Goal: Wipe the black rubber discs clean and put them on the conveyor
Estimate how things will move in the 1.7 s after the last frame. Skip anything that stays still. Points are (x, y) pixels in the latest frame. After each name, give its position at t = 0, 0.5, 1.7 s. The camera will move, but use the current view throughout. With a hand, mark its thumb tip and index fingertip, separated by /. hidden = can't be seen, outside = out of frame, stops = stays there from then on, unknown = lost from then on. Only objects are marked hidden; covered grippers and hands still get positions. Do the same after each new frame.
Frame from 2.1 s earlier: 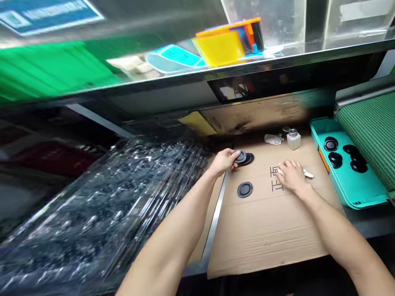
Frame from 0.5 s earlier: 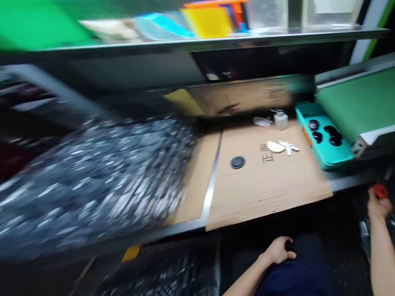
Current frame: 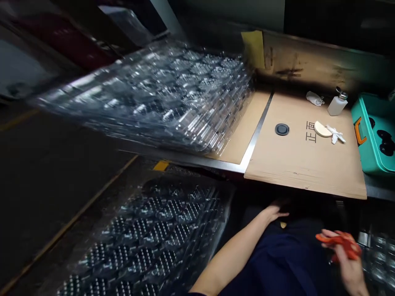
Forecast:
orange-handled cutter: (339, 243) (290, 220) (293, 222)
left hand: (291, 198)/(290, 199) (278, 185)/(281, 188) (280, 184)/(282, 187)
right hand: (340, 243)/(331, 235) (290, 226)/(294, 228) (293, 227)/(296, 231)

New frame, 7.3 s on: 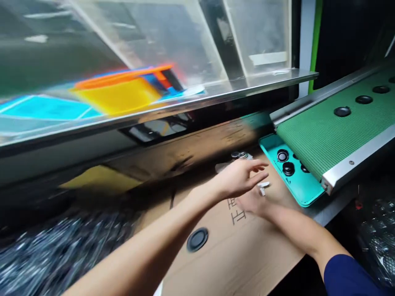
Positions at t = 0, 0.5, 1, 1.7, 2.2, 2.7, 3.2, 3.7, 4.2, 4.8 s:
cream half-round sponge: hidden hidden hidden (223, 203) (226, 201) (233, 193) (227, 207) (230, 206) (242, 199) (228, 198)
black rubber disc: (342, 111) (348, 112) (260, 147) (206, 216) (211, 215) (217, 211) (216, 209) (219, 208) (222, 209) (216, 213)
left hand: (269, 172)/(270, 167) (344, 113)/(343, 107) (255, 141)/(257, 143) (211, 200)/(220, 196) (219, 197)/(226, 192) (218, 196)/(227, 192) (215, 196)/(226, 189) (222, 196)/(230, 192) (224, 196)/(232, 194) (222, 197)/(228, 193)

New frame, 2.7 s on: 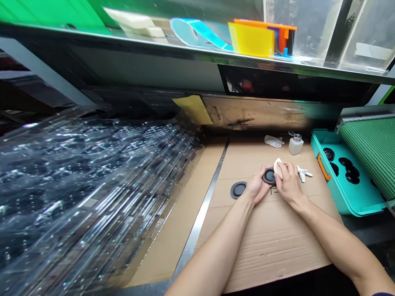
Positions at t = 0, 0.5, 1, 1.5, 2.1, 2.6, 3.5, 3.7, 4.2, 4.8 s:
cream half-round sponge: (278, 168) (271, 177) (273, 179) (284, 177) (271, 171) (286, 167) hidden hidden hidden hidden
twisted white cloth: (304, 173) (304, 173) (304, 173) (304, 173) (304, 173) (304, 173) (283, 173) (283, 177) stops
black rubber disc: (270, 176) (271, 173) (272, 174) (275, 176) (268, 178) (264, 170) (271, 179) (273, 182) (271, 181) (275, 183)
left hand: (265, 165)/(274, 165) (264, 164)/(274, 162) (268, 166)/(276, 166) (270, 167)/(278, 168) (267, 167)/(274, 166) (258, 163)/(267, 158) (266, 163)/(280, 173) (272, 166)/(282, 179) (269, 164)/(281, 177) (275, 167)/(283, 184)
right hand: (277, 172)/(278, 161) (272, 176)/(271, 173) (277, 174)/(275, 174) (281, 176)/(279, 175) (273, 170)/(276, 165) (286, 166)/(288, 161) (281, 170)/(279, 170) (278, 174)/(276, 175) stops

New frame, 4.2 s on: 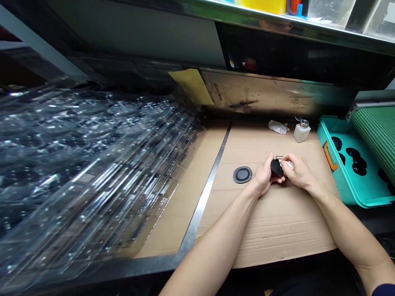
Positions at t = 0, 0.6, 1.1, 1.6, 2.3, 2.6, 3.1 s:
twisted white cloth: (288, 165) (287, 166) (287, 165) (288, 166) (298, 158) (302, 156) (318, 166)
black rubber disc: (276, 169) (280, 171) (280, 170) (281, 171) (272, 163) (270, 163) (273, 154)
left hand: (274, 151)/(285, 166) (280, 155)/(287, 173) (281, 156)/(287, 172) (282, 156)/(287, 171) (269, 158)/(283, 163) (266, 157)/(281, 160) (280, 157)/(271, 144)
right hand: (284, 162)/(283, 164) (283, 163)/(282, 165) (284, 164)/(282, 165) (283, 163)/(282, 165) (292, 156)/(290, 157) (300, 156)/(298, 156) (287, 160)/(287, 159)

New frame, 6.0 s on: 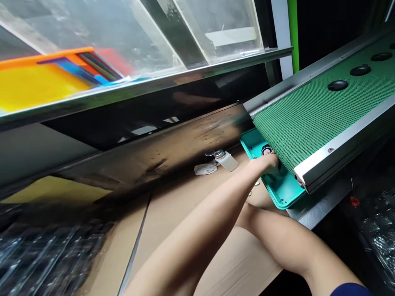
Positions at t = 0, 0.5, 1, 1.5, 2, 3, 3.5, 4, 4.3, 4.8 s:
cream half-round sponge: (206, 211) (206, 211) (206, 211) (206, 211) (214, 200) (202, 192) (189, 201) (191, 197) (192, 198) (191, 194)
black rubber disc: hidden hidden (224, 162) (189, 202) hidden hidden (172, 207) stops
black rubber disc: hidden hidden (222, 158) (187, 200) (181, 200) (166, 202) (198, 210) (199, 205) stops
left hand: (285, 165)/(284, 156) (284, 163)/(284, 155) (226, 164)/(224, 152) (192, 192)/(192, 193) unknown

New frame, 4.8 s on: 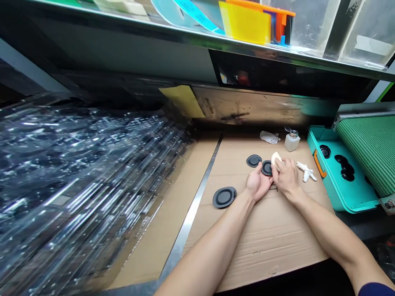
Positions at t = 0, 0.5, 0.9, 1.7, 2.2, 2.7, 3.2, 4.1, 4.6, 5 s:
cream half-round sponge: (276, 160) (274, 164) (279, 166) (278, 172) (280, 175) (273, 176) (279, 163) (267, 179) (280, 176) (268, 176)
black rubber disc: (267, 169) (266, 168) (268, 170) (269, 171) (272, 173) (270, 174) (275, 176) (269, 171) (273, 173) (268, 171)
left hand: (262, 163)/(272, 160) (263, 162)/(273, 162) (262, 162)/(272, 161) (264, 163)/(275, 163) (268, 163)/(277, 165) (268, 164)/(277, 165) (272, 165)/(279, 167) (263, 163)/(273, 163) stops
right hand: (269, 173)/(269, 166) (272, 172)/(272, 165) (277, 172)/(281, 160) (275, 170)/(276, 167) (278, 174)/(277, 172) (274, 172)/(272, 169) (278, 164)/(277, 161) (270, 174)/(271, 170) (278, 175)/(276, 174) (272, 172)/(272, 167)

